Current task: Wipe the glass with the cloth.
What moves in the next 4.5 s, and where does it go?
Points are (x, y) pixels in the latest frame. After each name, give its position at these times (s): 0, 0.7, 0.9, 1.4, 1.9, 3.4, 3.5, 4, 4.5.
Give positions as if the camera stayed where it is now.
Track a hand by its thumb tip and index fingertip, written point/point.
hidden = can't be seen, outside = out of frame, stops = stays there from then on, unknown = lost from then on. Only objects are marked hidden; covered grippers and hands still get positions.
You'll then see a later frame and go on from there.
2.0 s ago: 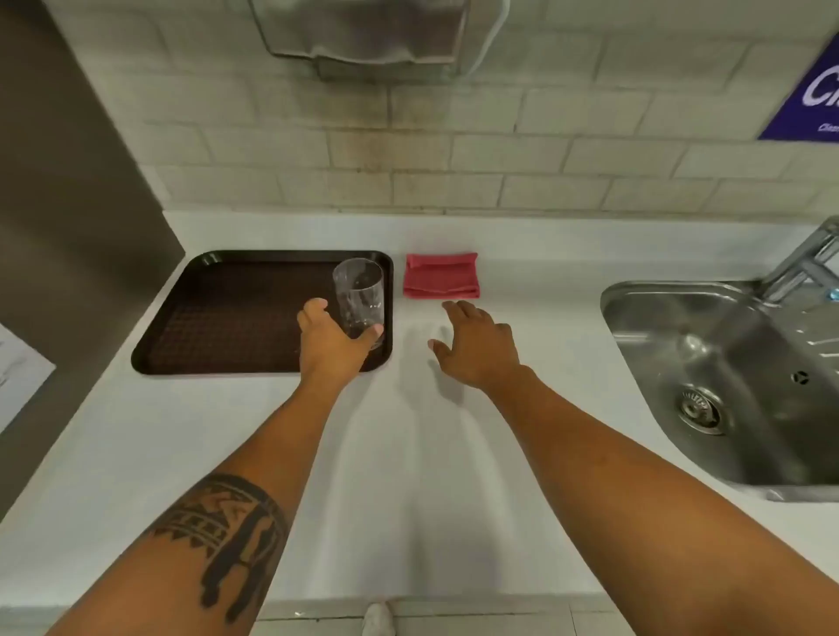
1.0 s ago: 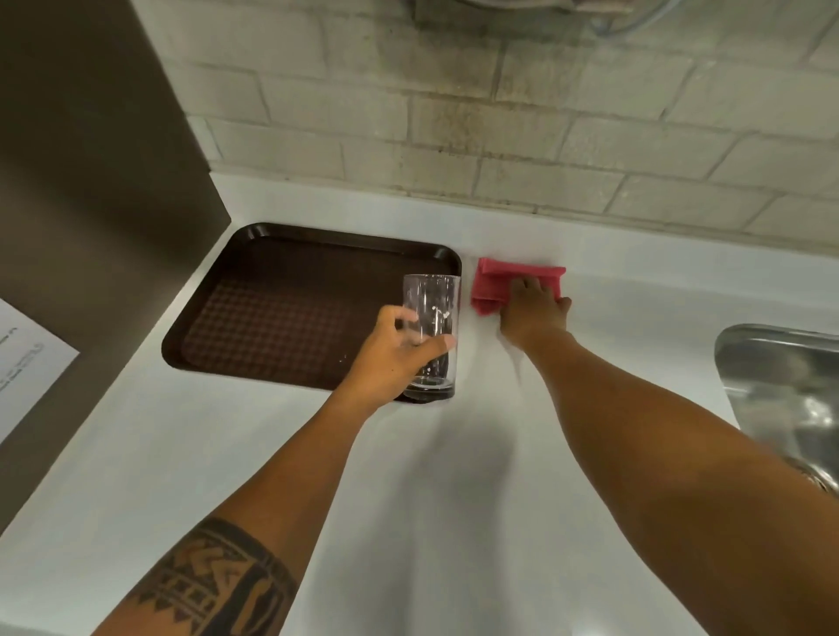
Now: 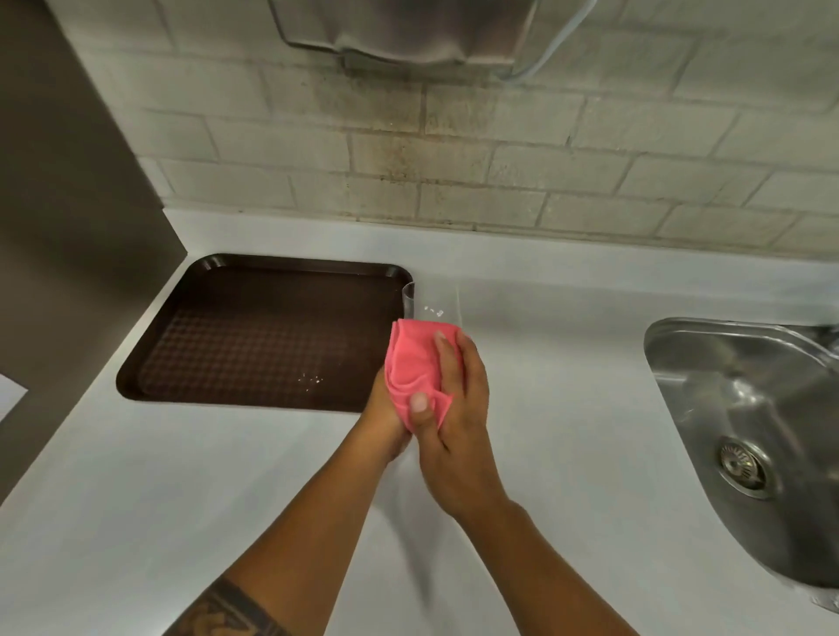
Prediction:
clear drinking glass: (417, 332) (440, 337) (434, 321) (443, 318) (434, 336) (446, 347) (439, 339) (444, 358) (441, 349)
pink cloth: (421, 367) (465, 333) (440, 356) (455, 284) (423, 305) (463, 302) (465, 312) (448, 292) (425, 359)
right hand: (422, 388)/(440, 335) (479, 302)/(451, 314) (446, 362)/(462, 319) (472, 247)/(467, 234) (419, 292)/(453, 241) (461, 269)/(448, 272) (460, 300)/(440, 297) (448, 278)/(483, 236) (415, 353)/(455, 294)

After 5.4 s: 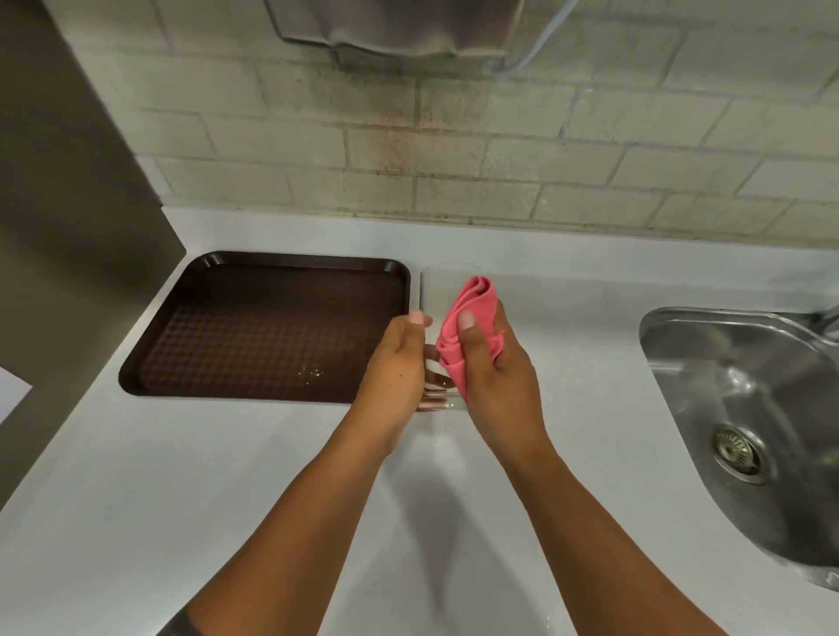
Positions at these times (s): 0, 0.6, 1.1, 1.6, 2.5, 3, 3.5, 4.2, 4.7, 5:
clear drinking glass: (447, 338) (439, 331) (450, 360) (450, 343) (433, 331) (439, 337) (446, 339) (443, 341) (443, 341) (452, 351)
pink cloth: (469, 330) (431, 344) (474, 316) (444, 352) (409, 339) (457, 326) (453, 370) (451, 368) (449, 359) (452, 315)
left hand: (412, 309)/(437, 321) (408, 306)/(442, 316) (417, 315)/(447, 325) (424, 318)/(448, 320) (385, 327)/(418, 325) (398, 305)/(439, 323) (407, 310)/(449, 326) (413, 320)/(440, 327) (419, 324)/(445, 329) (419, 323)/(464, 331)
right hand: (475, 314)/(461, 306) (424, 345)/(451, 288) (497, 265)/(457, 278) (446, 342)/(480, 286) (408, 325)/(424, 265) (473, 285)/(450, 279) (443, 351)/(482, 304) (447, 358)/(475, 312) (444, 348)/(476, 296) (449, 296)/(480, 247)

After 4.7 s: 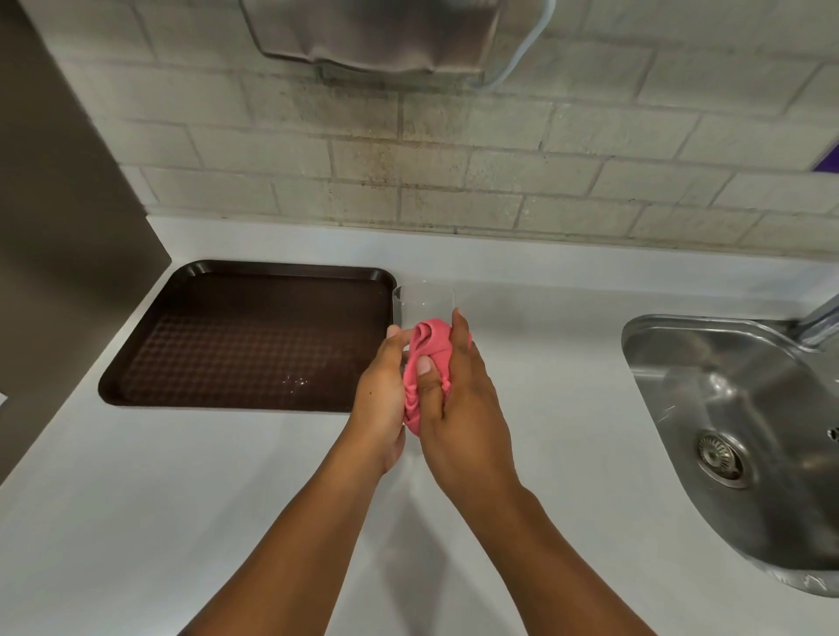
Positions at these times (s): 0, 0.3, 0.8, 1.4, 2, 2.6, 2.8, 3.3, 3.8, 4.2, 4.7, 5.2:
clear drinking glass: (425, 349) (432, 359) (418, 349) (420, 352) (431, 357) (440, 358) (437, 368) (440, 360) (429, 347) (442, 360) (436, 364) (439, 355)
pink cloth: (427, 367) (431, 324) (420, 380) (442, 372) (456, 325) (467, 374) (478, 362) (435, 338) (443, 391) (431, 342) (454, 378) (450, 391)
left hand: (401, 332)/(427, 337) (400, 331)/(444, 339) (401, 311)/(439, 337) (394, 305)/(438, 331) (408, 312)/(449, 328) (400, 324)/(422, 328) (404, 333)/(437, 336) (413, 326)/(450, 336) (393, 305)/(433, 321) (412, 329)/(448, 335) (405, 327)/(444, 346) (396, 318)/(429, 332)
right hand: (421, 356)/(455, 304) (427, 304)/(458, 256) (421, 368)/(447, 317) (445, 346)/(454, 317) (468, 282)/(440, 279) (476, 350)/(453, 372) (487, 347)/(473, 353) (429, 319)/(471, 264) (445, 371)/(457, 326) (426, 325)/(466, 262) (456, 342)/(466, 313) (437, 370)/(459, 339)

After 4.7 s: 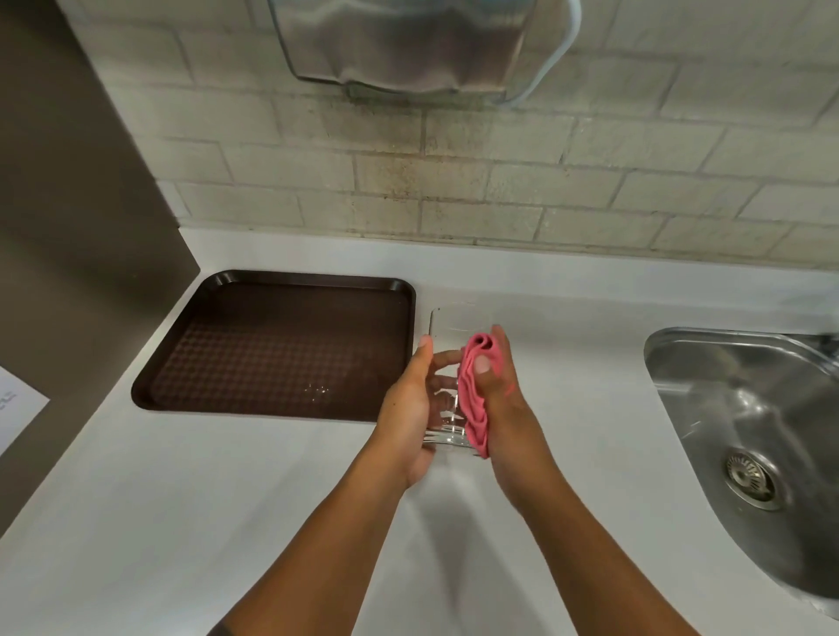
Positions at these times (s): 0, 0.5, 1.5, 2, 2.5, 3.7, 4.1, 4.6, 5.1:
clear drinking glass: (458, 375) (461, 366) (459, 371) (460, 372) (454, 363) (470, 379) (449, 358) (460, 353) (460, 346)
pink cloth: (476, 389) (473, 402) (477, 357) (448, 367) (474, 390) (484, 333) (470, 417) (483, 333) (478, 364)
left hand: (427, 338)/(466, 358) (419, 329)/(450, 344) (426, 332)/(456, 343) (429, 347)/(470, 354) (420, 324)/(458, 338) (436, 336)/(470, 350) (414, 323)/(454, 345) (437, 306)/(463, 320) (438, 302)/(461, 323)
right hand: (479, 354)/(487, 325) (460, 382)/(481, 351) (483, 317)/(489, 293) (443, 359)/(474, 292) (483, 344)/(457, 335) (484, 293)/(511, 260) (469, 396)/(472, 360) (481, 326)/(502, 259) (476, 378)/(504, 291)

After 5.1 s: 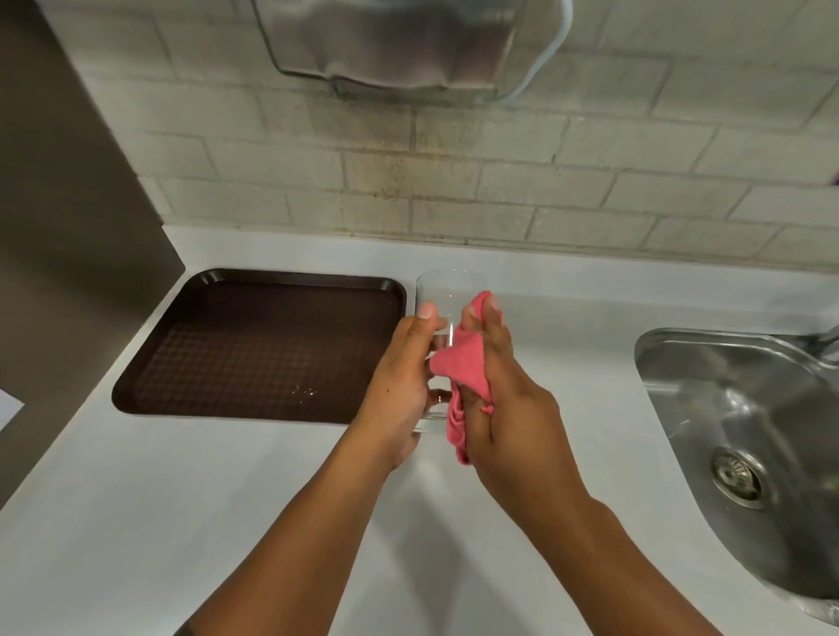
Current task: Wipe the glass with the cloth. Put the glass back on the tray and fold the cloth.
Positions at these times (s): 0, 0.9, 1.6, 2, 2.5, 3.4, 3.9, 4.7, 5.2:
clear drinking glass: (448, 350) (459, 360) (461, 351) (451, 357) (468, 389) (470, 398) (437, 356) (417, 325) (363, 341)
pink cloth: (465, 371) (480, 332) (472, 423) (468, 436) (509, 334) (507, 322) (458, 353) (489, 423) (521, 455)
left hand: (426, 305)/(450, 326) (439, 314)/(471, 327) (465, 313)/(467, 321) (469, 334)/(454, 326) (477, 340)/(479, 358) (467, 349)/(472, 369) (425, 308)/(459, 330) (423, 311)/(411, 287) (383, 358)/(356, 323)
right hand: (464, 384)/(492, 296) (468, 293)/(485, 260) (482, 369)/(452, 363) (497, 401)/(453, 406) (525, 304)/(497, 289) (497, 283)/(493, 284) (454, 342)/(472, 298) (512, 398)/(478, 395) (549, 433)/(531, 447)

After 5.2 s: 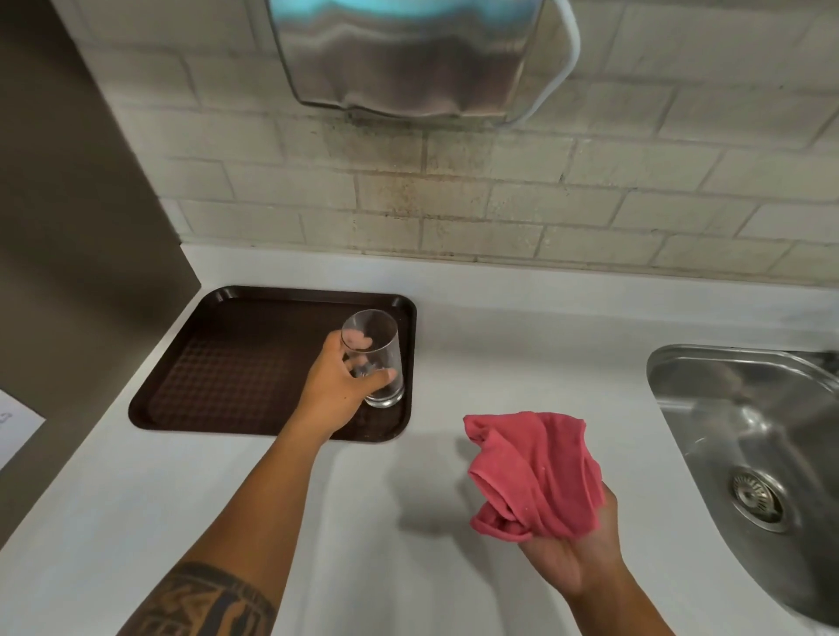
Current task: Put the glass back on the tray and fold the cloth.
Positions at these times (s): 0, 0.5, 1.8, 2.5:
pink cloth: (535, 475) (509, 456) (469, 424) (466, 391)
left hand: (395, 375)/(368, 340) (390, 362)/(346, 371) (437, 386)/(414, 375) (464, 416)/(449, 380)
right hand: (563, 453)/(545, 467) (537, 431)/(503, 430) (499, 389)/(515, 383) (465, 422)/(478, 385)

